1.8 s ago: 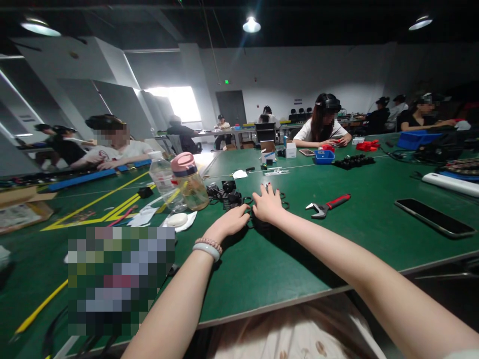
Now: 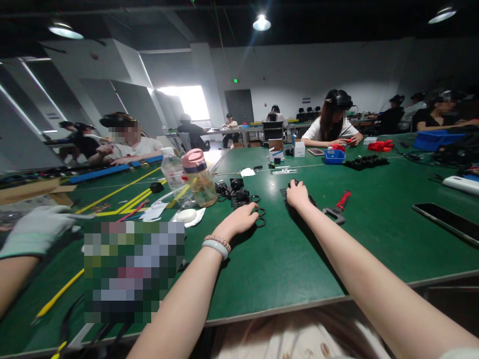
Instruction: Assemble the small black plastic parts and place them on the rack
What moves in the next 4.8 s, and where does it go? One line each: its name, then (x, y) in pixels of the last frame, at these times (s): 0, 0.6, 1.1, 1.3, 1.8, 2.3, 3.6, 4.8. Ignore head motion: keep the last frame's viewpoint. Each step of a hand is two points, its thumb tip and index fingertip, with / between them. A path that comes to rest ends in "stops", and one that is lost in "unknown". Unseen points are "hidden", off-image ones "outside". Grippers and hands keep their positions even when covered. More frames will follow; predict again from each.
wire rack loaded with black parts: (295, 195) (306, 194) stops
left hand: (257, 214)/(260, 207) (257, 214)/(260, 208) (257, 214)/(260, 208) (258, 214)/(261, 208) (257, 213)/(261, 208) (258, 213)/(261, 207) (259, 214)/(262, 208) (264, 212)/(272, 198)
right hand: (291, 192)/(291, 189) (295, 191)/(298, 186) (291, 189)/(292, 185) (279, 196)/(278, 191) (310, 232)/(319, 223) (323, 209)/(328, 207) (274, 227)/(267, 217) (274, 231)/(267, 216)

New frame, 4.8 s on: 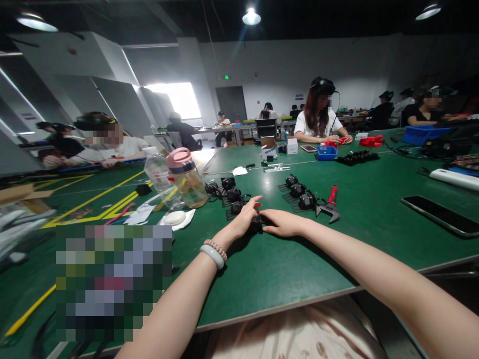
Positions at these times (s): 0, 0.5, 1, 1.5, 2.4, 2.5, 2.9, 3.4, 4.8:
left hand: (254, 213)/(262, 198) (256, 228)/(264, 199) (256, 225)/(261, 197) (260, 230)/(265, 196) (260, 224)/(259, 193) (260, 224)/(259, 194) (260, 226)/(264, 196) (258, 226)/(260, 200) (263, 226)/(268, 203)

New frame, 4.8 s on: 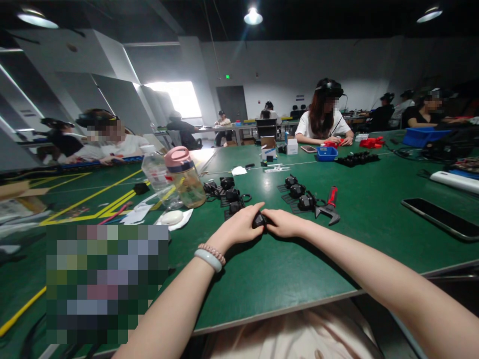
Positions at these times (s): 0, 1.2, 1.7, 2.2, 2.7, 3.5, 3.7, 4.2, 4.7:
left hand: (262, 227)/(267, 204) (263, 228)/(266, 207) (264, 232)/(267, 208) (270, 232)/(265, 213) (264, 229)/(264, 210) stops
right hand: (268, 228)/(262, 222) (269, 227)/(262, 221) (269, 227)/(261, 221) (269, 228)/(259, 219) (269, 227)/(271, 214) (266, 226)/(262, 217) (266, 228)/(260, 218) (271, 226)/(264, 213) (270, 227)/(264, 214)

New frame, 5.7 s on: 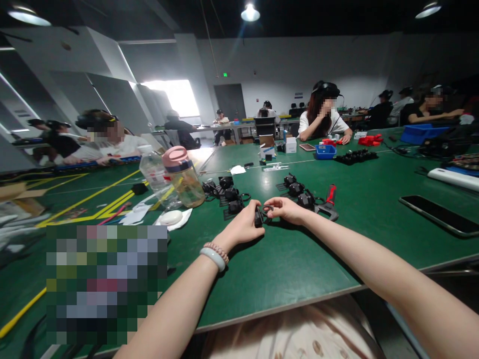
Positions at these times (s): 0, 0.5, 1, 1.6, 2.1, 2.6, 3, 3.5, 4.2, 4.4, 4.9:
right hand: (270, 218)/(266, 206) (269, 215)/(264, 207) (267, 213)/(263, 212) (268, 219)/(264, 213) (268, 218)/(264, 213) (267, 217)/(263, 213) (267, 217)/(263, 214) (267, 214)/(265, 217) (265, 214)/(263, 220) (265, 214)/(263, 221) (267, 218)/(263, 209)

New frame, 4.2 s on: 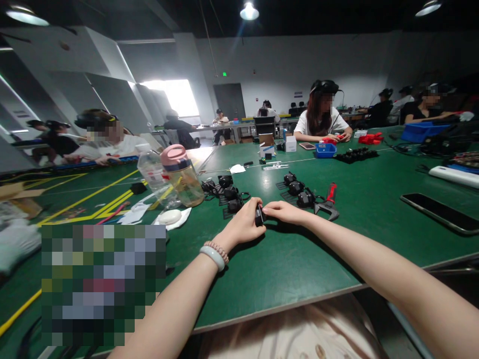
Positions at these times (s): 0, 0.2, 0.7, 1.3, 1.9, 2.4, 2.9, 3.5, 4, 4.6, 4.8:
right hand: (265, 212)/(263, 218) (265, 213)/(263, 219) (267, 217)/(263, 208) (268, 223)/(264, 212) (268, 223)/(263, 213) (266, 224)/(260, 212) (266, 224)/(259, 213) (265, 222)/(258, 211) (264, 219)/(257, 211) (264, 218)/(261, 212) (265, 215)/(262, 210)

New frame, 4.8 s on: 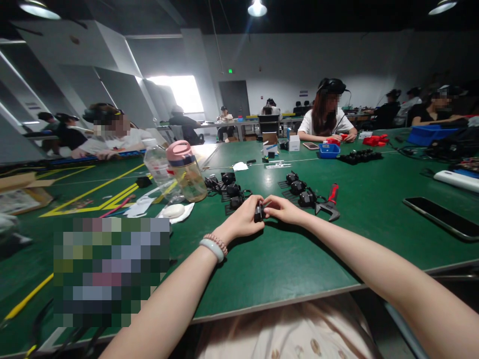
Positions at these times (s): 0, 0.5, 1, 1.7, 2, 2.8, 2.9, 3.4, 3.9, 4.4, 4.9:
right hand: (266, 212)/(263, 207) (266, 209)/(263, 208) (266, 207)/(262, 204) (267, 206)/(262, 204) (267, 207)/(262, 203) (270, 200)/(270, 209) (270, 199)/(271, 209) (270, 199)/(271, 210) (268, 205)/(264, 203) stops

